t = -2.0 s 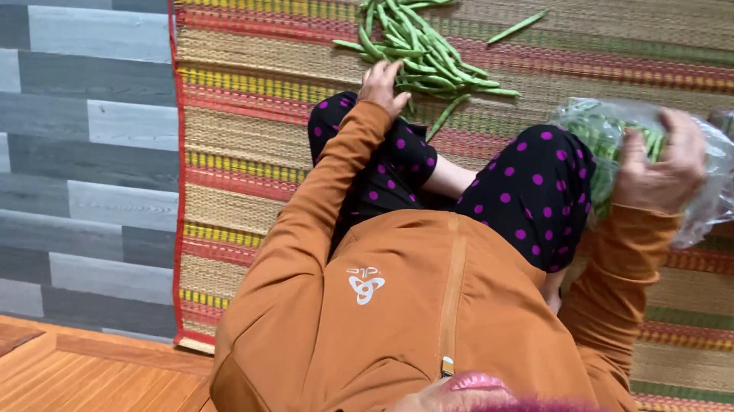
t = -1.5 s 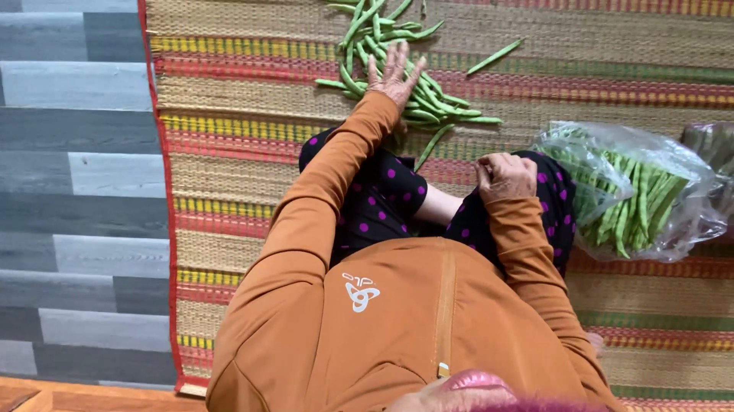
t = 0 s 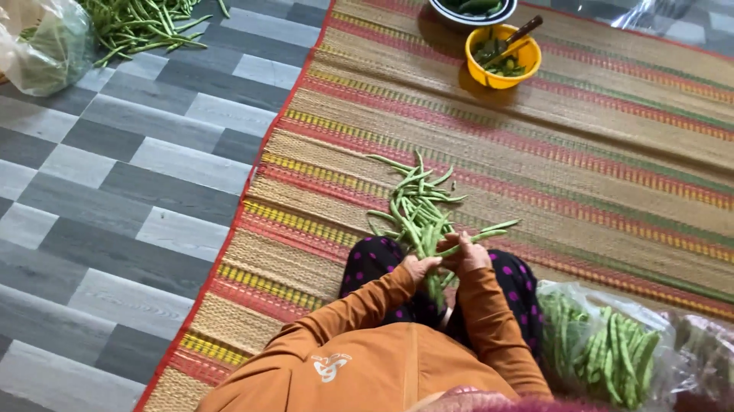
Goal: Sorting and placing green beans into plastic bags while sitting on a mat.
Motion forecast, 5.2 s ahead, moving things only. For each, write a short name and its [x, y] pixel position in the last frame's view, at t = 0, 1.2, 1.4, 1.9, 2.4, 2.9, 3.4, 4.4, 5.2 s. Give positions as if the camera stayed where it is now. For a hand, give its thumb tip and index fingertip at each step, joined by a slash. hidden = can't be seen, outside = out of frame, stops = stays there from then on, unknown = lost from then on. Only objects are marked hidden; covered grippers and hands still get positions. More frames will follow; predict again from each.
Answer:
bunch of green beans: [439, 261] [405, 250] [409, 245] [416, 235] [410, 244] [415, 242] [412, 260] [408, 255] [412, 244]
left hand: [433, 252]/[435, 254] [387, 237]/[401, 252] [407, 247]/[404, 248] [415, 231]/[407, 232] [417, 262]/[412, 253] [396, 261]/[393, 257] [430, 208]/[428, 204] [438, 203]/[431, 208] [420, 266]/[418, 263]
right hand: [465, 231]/[451, 235] [415, 225]/[417, 231] [423, 218]/[420, 225] [432, 213]/[436, 216] [399, 237]/[404, 235] [407, 227]/[410, 226] [399, 256]/[393, 249] [400, 245]/[396, 238] [405, 233]/[399, 224]

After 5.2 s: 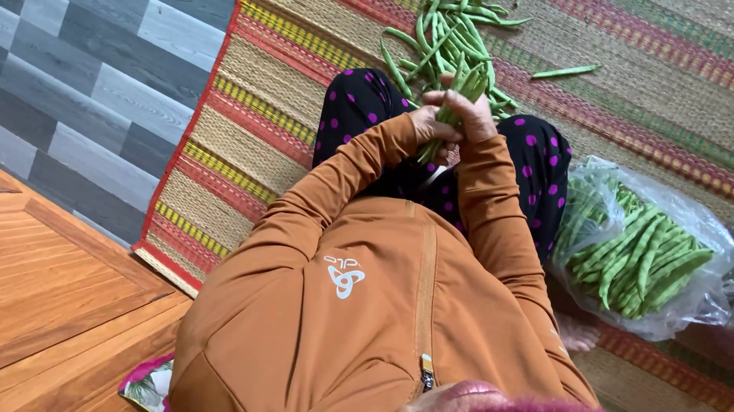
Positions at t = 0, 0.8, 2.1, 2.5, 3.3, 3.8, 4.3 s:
bunch of green beans: [454, 109] [451, 123] [476, 117] [464, 111] [485, 106] [497, 124] [474, 121]
left hand: [457, 139]/[456, 135] [495, 43]/[497, 26] [433, 60]/[430, 52] [438, 86]/[438, 96] [425, 88]/[429, 93] [460, 121]/[457, 108] [469, 124]/[458, 121]
right hand: [447, 92]/[443, 75] [436, 116]/[434, 114] [472, 93]/[475, 94] [466, 75]/[468, 76] [499, 75]/[494, 76] [503, 89]/[499, 105] [487, 84]/[482, 85]

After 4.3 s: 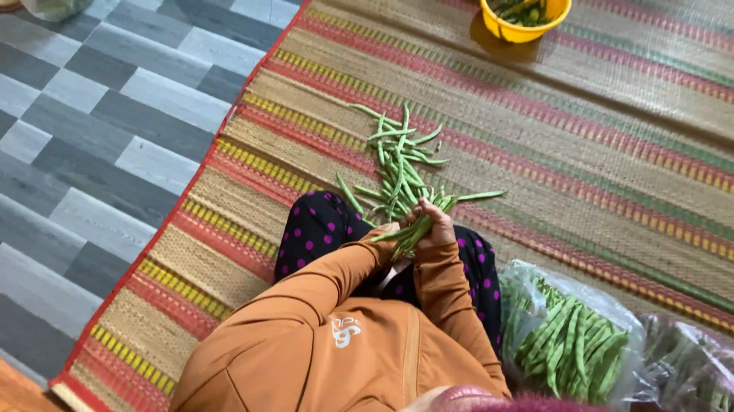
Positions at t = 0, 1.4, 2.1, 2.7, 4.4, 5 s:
bunch of green beans: [420, 225] [420, 233] [419, 221] [406, 243] [443, 274] [450, 277]
left hand: [417, 229]/[408, 229] [403, 245]/[402, 230] [403, 216]/[409, 210] [419, 203]/[413, 201] [489, 229]/[494, 231] [453, 278]/[484, 251]
right hand: [425, 199]/[422, 200] [421, 211]/[417, 215] [421, 200]/[426, 203] [409, 207]/[411, 215] [430, 285]/[429, 273] [440, 294]/[438, 281]

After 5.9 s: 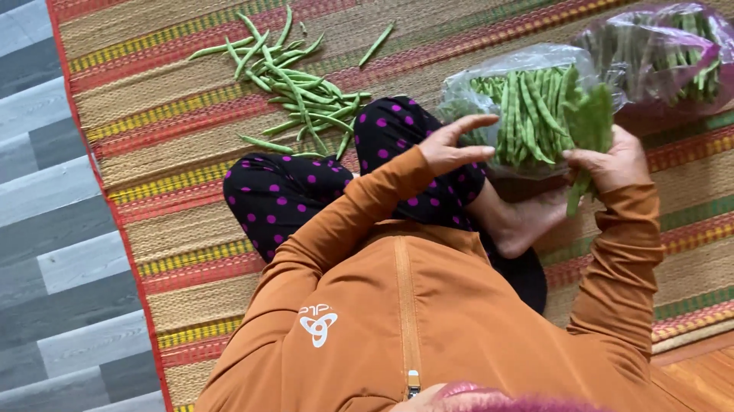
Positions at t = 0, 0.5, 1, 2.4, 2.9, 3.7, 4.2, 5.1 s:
bunch of green beans: [589, 135] [539, 107] [545, 105] hidden hidden hidden hidden hidden
left hand: [486, 154]/[493, 119] [471, 125]/[480, 109] [474, 138]/[479, 117] [365, 128]/[357, 100] [242, 78]/[200, 67] [243, 57]/[203, 37] [246, 79]/[234, 74] [249, 134]/[242, 140]
right hand: [570, 156]/[580, 140] [554, 135]/[555, 125] [520, 118]/[549, 101] [371, 122]/[375, 106] [279, 127]/[278, 121] [272, 117]/[271, 110] [276, 120]/[276, 114] [326, 66]/[315, 82]

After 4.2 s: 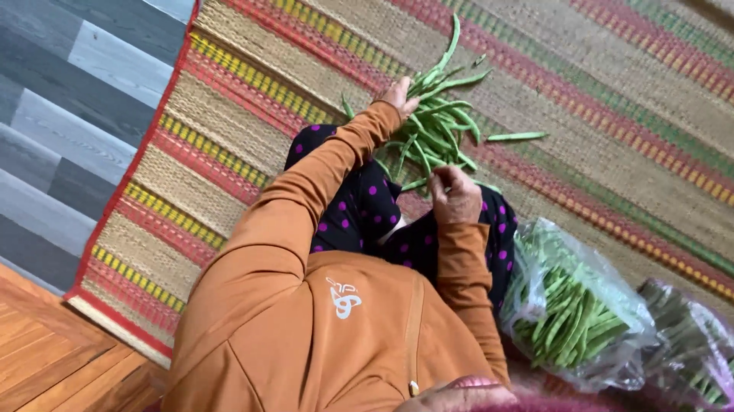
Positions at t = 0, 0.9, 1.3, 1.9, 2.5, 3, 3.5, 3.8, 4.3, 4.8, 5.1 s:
bunch of green beans: hidden [484, 199] [474, 198] [453, 186] [464, 177] [429, 208] [436, 225] [456, 203] [454, 192] [461, 193] [465, 196]
left hand: [416, 99]/[410, 85] [379, 141]/[366, 137] [369, 130]/[364, 130] [417, 151]/[410, 148] [429, 195]/[439, 172] [413, 107]/[458, 122] [484, 178]/[481, 172] [449, 80]/[453, 81] [452, 107]/[446, 60] [435, 120]/[448, 103] [434, 114]/[450, 92]
right hand: [433, 177]/[437, 173] [510, 177]/[490, 180] [499, 178]/[478, 173] [469, 161]/[457, 157] [452, 170]/[465, 163] [424, 222]/[417, 208] [428, 218]/[421, 206] [458, 186]/[456, 168] [463, 170]/[459, 158] [466, 170]/[465, 155] [476, 169]/[473, 165]

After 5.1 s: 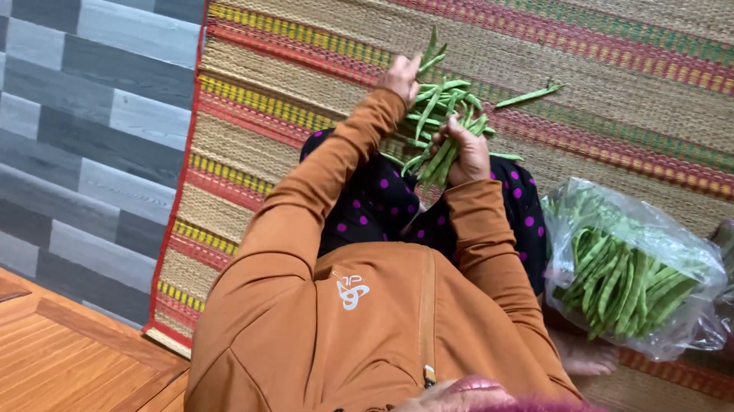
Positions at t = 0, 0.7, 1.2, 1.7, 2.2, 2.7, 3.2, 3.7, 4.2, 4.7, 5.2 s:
bunch of green beans: [450, 151] [440, 137] [441, 145] [445, 140] [426, 168] [431, 165] [424, 171] [471, 129] [472, 172] outside [705, 252]
left hand: [412, 80]/[422, 52] [430, 141]/[433, 127] [431, 140]/[435, 127] [431, 147]/[433, 135] [429, 66]/[437, 42] [468, 72]/[496, 59] [470, 96]/[491, 81] [451, 172]/[464, 134] [464, 214]/[469, 198] [479, 211]/[503, 202] [446, 142]/[460, 136]
right hand: [453, 121]/[450, 118] [427, 114]/[434, 110] [429, 117]/[432, 119] [445, 113]/[439, 110] [415, 143]/[413, 144] [410, 151]/[415, 146] [404, 168]/[406, 156] [451, 118]/[464, 110] [452, 177]/[452, 151] outside [685, 280]/[710, 280]

